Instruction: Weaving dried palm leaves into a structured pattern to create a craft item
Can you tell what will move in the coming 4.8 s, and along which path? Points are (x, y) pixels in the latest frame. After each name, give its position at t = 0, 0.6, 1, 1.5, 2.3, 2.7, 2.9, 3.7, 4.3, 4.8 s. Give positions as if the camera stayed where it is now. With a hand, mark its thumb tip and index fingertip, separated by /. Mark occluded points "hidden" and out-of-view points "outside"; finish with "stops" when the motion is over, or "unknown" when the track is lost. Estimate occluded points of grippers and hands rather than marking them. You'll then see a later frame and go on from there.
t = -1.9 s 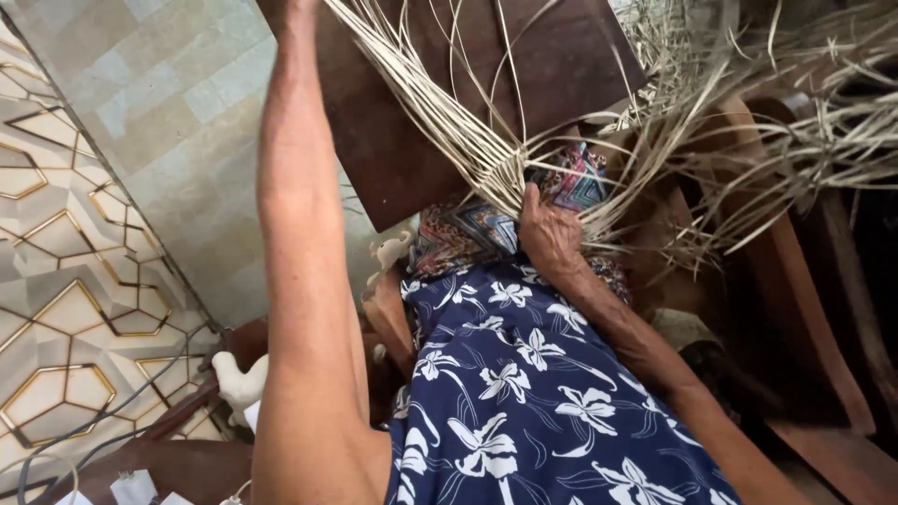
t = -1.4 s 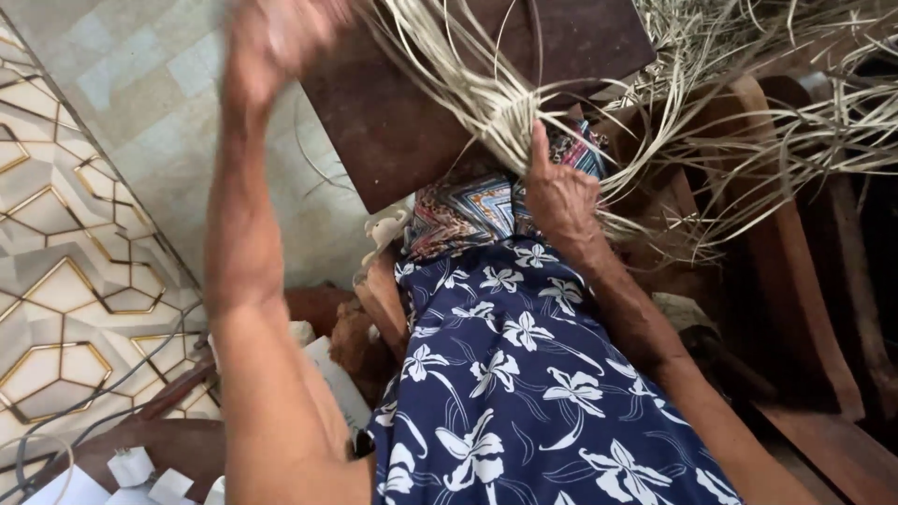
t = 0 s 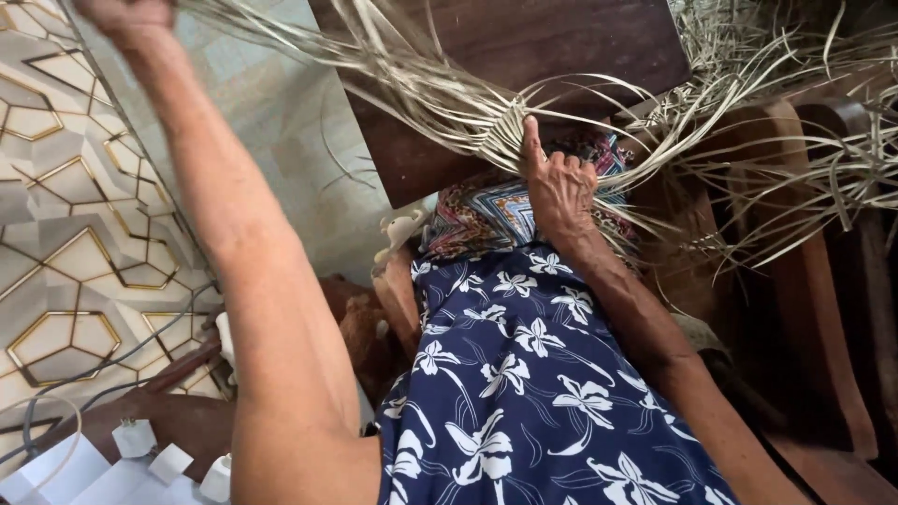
partly woven palm leaf piece: (502, 133) (506, 127) (513, 132) (500, 140) (515, 119) (514, 120) (513, 122) (518, 110) (528, 109) (527, 111)
right hand: (542, 167)/(529, 120) (548, 173)/(538, 119) (550, 179)/(541, 125) (547, 182)/(539, 130) (548, 161)/(550, 111) (539, 168)/(542, 119) (556, 193)/(550, 166) (677, 325)/(690, 312) (495, 204)/(515, 133) (501, 210)/(515, 145)

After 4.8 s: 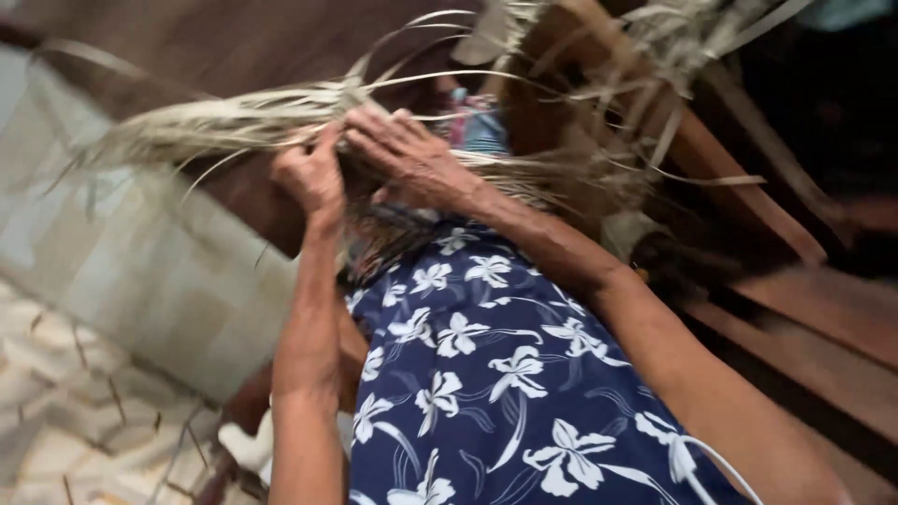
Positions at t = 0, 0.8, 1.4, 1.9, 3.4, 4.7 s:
partly woven palm leaf piece: (348, 101) (364, 120) stops
single dried palm strip: hidden hidden (698, 90) (772, 86) (510, 166) (376, 180)
left hand: (338, 125)/(315, 128) (343, 164)/(329, 164) (336, 162)/(302, 169) (431, 195)/(425, 193) (397, 255)/(406, 269) (133, 316)/(105, 253)
right hand: (376, 204)/(351, 138) (832, 121)/(819, 116) (698, 93)/(700, 87) (700, 132)/(724, 121) (410, 219)/(422, 222) (388, 160)/(400, 173)

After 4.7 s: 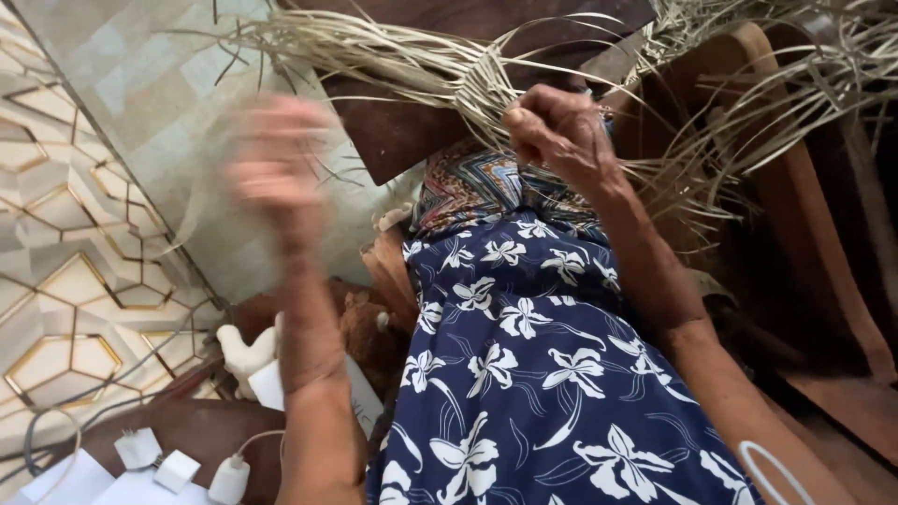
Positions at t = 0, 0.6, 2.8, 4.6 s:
single dried palm strip: (505, 126) (491, 147) (526, 117) (512, 42)
left hand: (261, 170)/(256, 109) (488, 153)/(490, 150) (487, 110)/(497, 118) (446, 118)/(458, 83)
right hand: (515, 116)/(518, 133) (498, 150)/(504, 150) (605, 72)/(616, 68) (504, 69)/(500, 82)

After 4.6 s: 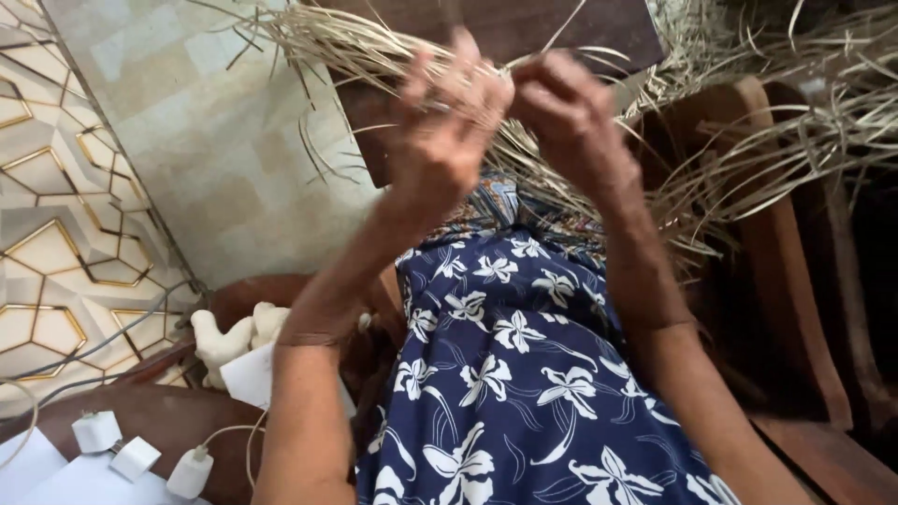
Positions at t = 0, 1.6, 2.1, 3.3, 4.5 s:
partly woven palm leaf piece: (488, 93) (488, 93) (488, 89) (484, 88) (502, 68)
single dried palm strip: (533, 56) (542, 82) (535, 15) (514, 25) hidden
left hand: (458, 122)/(476, 90) (393, 108)/(401, 119) (466, 113)/(457, 113) (470, 107)/(451, 109) (468, 77)/(498, 59)
right hand: (523, 81)/(517, 94) (542, 102)/(551, 112) (517, 57)/(522, 64) (499, 65)/(499, 66) (523, 44)/(526, 52)

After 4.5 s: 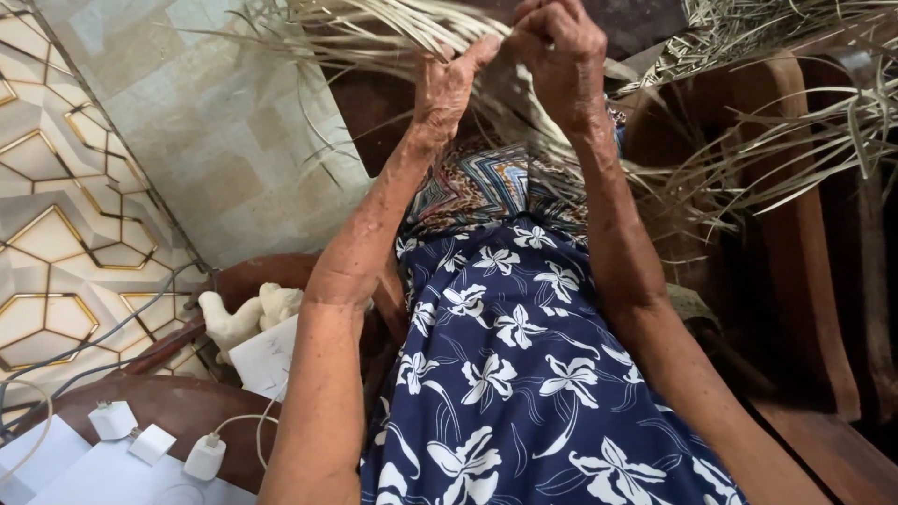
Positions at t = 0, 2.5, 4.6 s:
single dried palm strip: hidden (579, 5) (547, 15)
left hand: (465, 59)/(496, 40) (498, 68)/(495, 60) (471, 49)/(483, 50)
right hand: (521, 32)/(525, 42) (503, 48)/(507, 54) (497, 79)/(498, 80)

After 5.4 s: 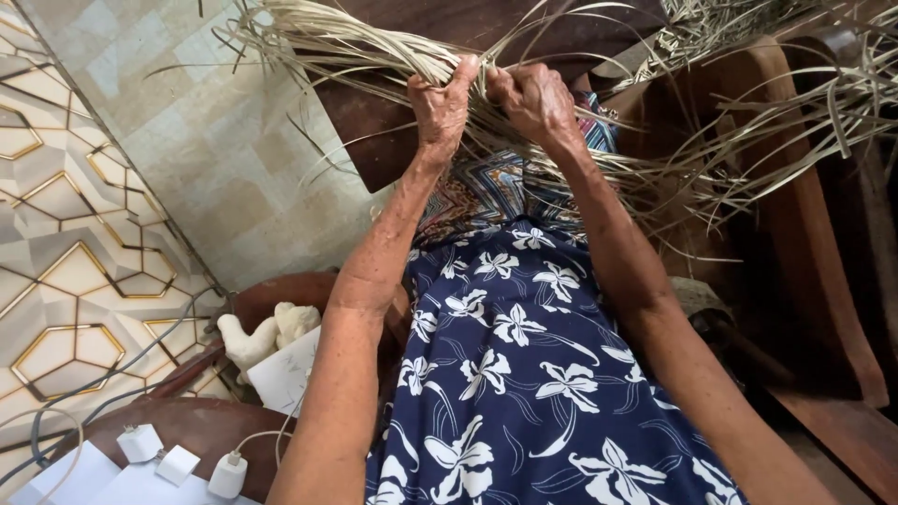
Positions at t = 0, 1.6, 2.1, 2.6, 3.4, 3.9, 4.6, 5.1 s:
partly woven palm leaf piece: (478, 79) (478, 86) (486, 79) (489, 95) (486, 95) (485, 97) (474, 108) (479, 107)
left hand: (475, 73)/(464, 72) (469, 78)/(479, 67) (486, 81)/(472, 71) (473, 77)/(470, 80) (475, 69)/(456, 90) (452, 77)/(462, 55) (437, 126)/(380, 110) (428, 25)/(420, 21)
right hand: (490, 70)/(495, 101) (478, 52)/(478, 69) (494, 62)/(510, 51) (494, 96)/(518, 100) (647, 57)/(793, 25) (507, 139)/(499, 108) (514, 145)/(501, 109) (512, 148)/(502, 114)

